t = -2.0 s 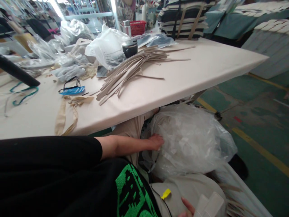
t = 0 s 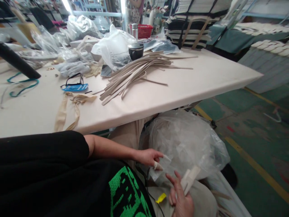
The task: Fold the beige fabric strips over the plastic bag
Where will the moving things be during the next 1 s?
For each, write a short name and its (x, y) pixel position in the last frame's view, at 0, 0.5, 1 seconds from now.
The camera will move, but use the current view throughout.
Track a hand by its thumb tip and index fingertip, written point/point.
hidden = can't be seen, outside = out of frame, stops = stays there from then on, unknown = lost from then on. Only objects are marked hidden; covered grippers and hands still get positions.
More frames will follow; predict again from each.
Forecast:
bunch of beige fabric strips: (190, 180) (184, 168) (171, 172)
small clear plastic sleeve: (166, 165) (165, 167) (163, 146)
left hand: (163, 174)/(166, 166) (160, 182)/(157, 178) (166, 150)/(164, 153)
right hand: (176, 178)/(176, 173) (168, 167)/(174, 164) (162, 177)/(161, 174)

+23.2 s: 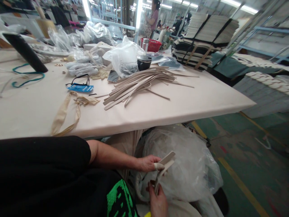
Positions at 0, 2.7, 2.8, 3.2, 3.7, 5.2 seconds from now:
bunch of beige fabric strips: (162, 171) hidden hidden hidden (177, 211) (182, 207)
left hand: (166, 169)/(165, 173) (141, 193)/(147, 192) (141, 194)/(147, 192) (148, 195)/(153, 194) (156, 181)/(155, 172) (152, 208)/(149, 201)

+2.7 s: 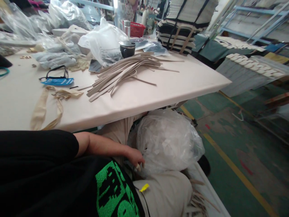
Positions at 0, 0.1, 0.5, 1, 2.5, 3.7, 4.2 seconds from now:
small clear plastic sleeve: hidden hidden hidden hidden (165, 158) hidden (161, 167)
left hand: (137, 172)/(143, 170) (137, 172)/(143, 170) (143, 172)/(148, 170) (151, 160)/(149, 154) (147, 180)/(144, 176) (156, 167)/(150, 169) (146, 172)/(143, 169)

